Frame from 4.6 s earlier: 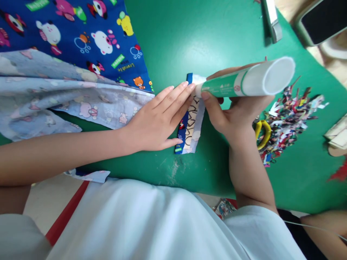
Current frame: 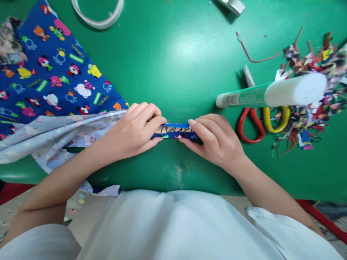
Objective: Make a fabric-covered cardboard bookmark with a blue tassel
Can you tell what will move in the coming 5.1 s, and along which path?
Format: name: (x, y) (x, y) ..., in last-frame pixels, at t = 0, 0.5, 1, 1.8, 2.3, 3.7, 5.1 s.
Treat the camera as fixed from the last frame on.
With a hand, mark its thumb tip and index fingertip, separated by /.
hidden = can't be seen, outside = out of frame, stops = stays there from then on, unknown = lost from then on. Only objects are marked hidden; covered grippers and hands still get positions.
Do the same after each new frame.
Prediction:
blue fabric-covered cardboard strip: (173, 131) (191, 115) (189, 145) (167, 154) (167, 152) (168, 155) (179, 141)
left hand: (161, 134)/(162, 124) (162, 133)/(160, 115) (176, 150)/(175, 149) (161, 127)/(162, 139) (165, 129)/(163, 140) (175, 132)/(159, 144) (180, 142)/(166, 150)
right hand: (182, 140)/(180, 125) (182, 168)/(192, 158) (194, 147)/(195, 161) (168, 155)/(180, 164) (167, 157)/(177, 165) (176, 143)/(183, 158) (193, 129)/(193, 145)

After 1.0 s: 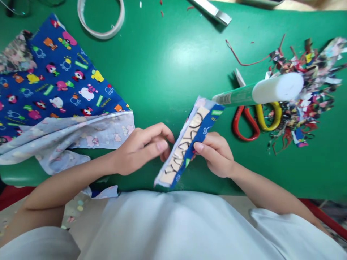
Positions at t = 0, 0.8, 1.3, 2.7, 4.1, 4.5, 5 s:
blue fabric-covered cardboard strip: (187, 142) (166, 152) (166, 150) (167, 152) (178, 139) (178, 137) (185, 129)
left hand: (173, 146)/(173, 146) (159, 126)/(161, 137) (164, 127)/(162, 139) (173, 130)/(159, 143) (178, 140)/(165, 148) (174, 136)/(163, 146) (178, 137)/(169, 147)
right hand: (191, 144)/(193, 158) (167, 153)/(179, 162) (166, 154)/(176, 163) (174, 140)/(181, 156) (189, 127)/(190, 143) (181, 134)/(187, 150) (187, 128)/(189, 145)

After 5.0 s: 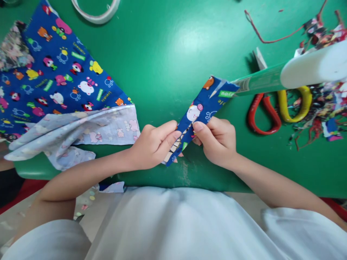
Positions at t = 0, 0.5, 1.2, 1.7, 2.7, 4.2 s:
blue fabric-covered cardboard strip: (192, 123) (201, 116) (208, 110) (211, 109) (204, 113) (185, 134)
left hand: (185, 131)/(174, 142) (185, 134)/(176, 145) (181, 144)/(166, 162) (181, 151)/(162, 165) (182, 162)/(162, 164) (182, 145)/(168, 153)
right hand: (195, 122)/(197, 140) (199, 121)/(198, 141) (208, 115)/(205, 131) (213, 113)/(206, 129) (207, 117)/(203, 136) (186, 141)/(188, 150)

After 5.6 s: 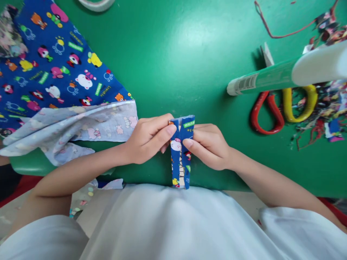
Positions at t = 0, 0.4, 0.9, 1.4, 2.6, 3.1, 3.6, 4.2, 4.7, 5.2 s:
green and white glue tube: (290, 74) (290, 74) (290, 74) (290, 74) (290, 74) (289, 74) (261, 80) hidden hidden (183, 126)
blue fabric-covered cardboard strip: (181, 151) (178, 154) (177, 150) (174, 150) (163, 123) (164, 120) (163, 120) (158, 121) (155, 123) (153, 123)
left hand: (178, 127)/(172, 142) (180, 129)/(179, 135) (179, 132)/(185, 123) (180, 130)/(182, 132) (172, 128)/(175, 102) (167, 126)/(181, 112) (175, 131)/(188, 119) (173, 133)/(185, 123) (179, 142)/(184, 120) (178, 141)/(182, 119)
right hand: (183, 142)/(182, 152) (189, 127)/(193, 136) (191, 126)/(187, 128) (193, 129)/(190, 137) (234, 120)/(263, 132) (236, 97)/(312, 60) unknown

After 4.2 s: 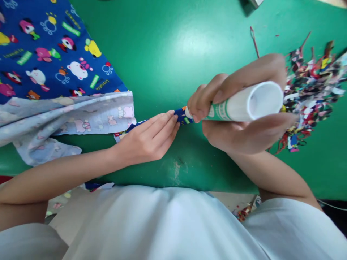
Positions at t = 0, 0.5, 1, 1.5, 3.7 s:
green and white glue tube: (233, 106) (202, 117) (204, 133) hidden hidden
left hand: (169, 136)/(183, 127) (174, 145)/(181, 124) (174, 143)/(180, 123) (177, 143)/(182, 129) (169, 133)/(181, 124)

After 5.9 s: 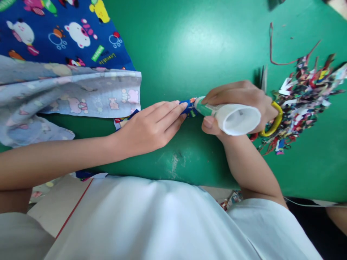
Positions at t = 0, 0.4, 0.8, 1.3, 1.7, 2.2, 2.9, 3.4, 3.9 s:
green and white glue tube: (222, 114) (234, 113) (248, 111) (250, 112) (223, 107) (217, 126) (308, 90) (289, 57) (273, 82)
blue fabric-covered cardboard strip: (158, 114) (159, 113) (158, 114) (158, 114) (158, 114) (157, 114) (162, 114) (168, 116) (194, 111)
left hand: (175, 127)/(184, 119) (175, 126)/(186, 118) (173, 125)/(185, 119) (173, 125)/(186, 119) (174, 125)/(185, 122) (174, 124)/(182, 124) (169, 119)/(175, 106) (164, 118)/(161, 114) (215, 119)/(198, 104)

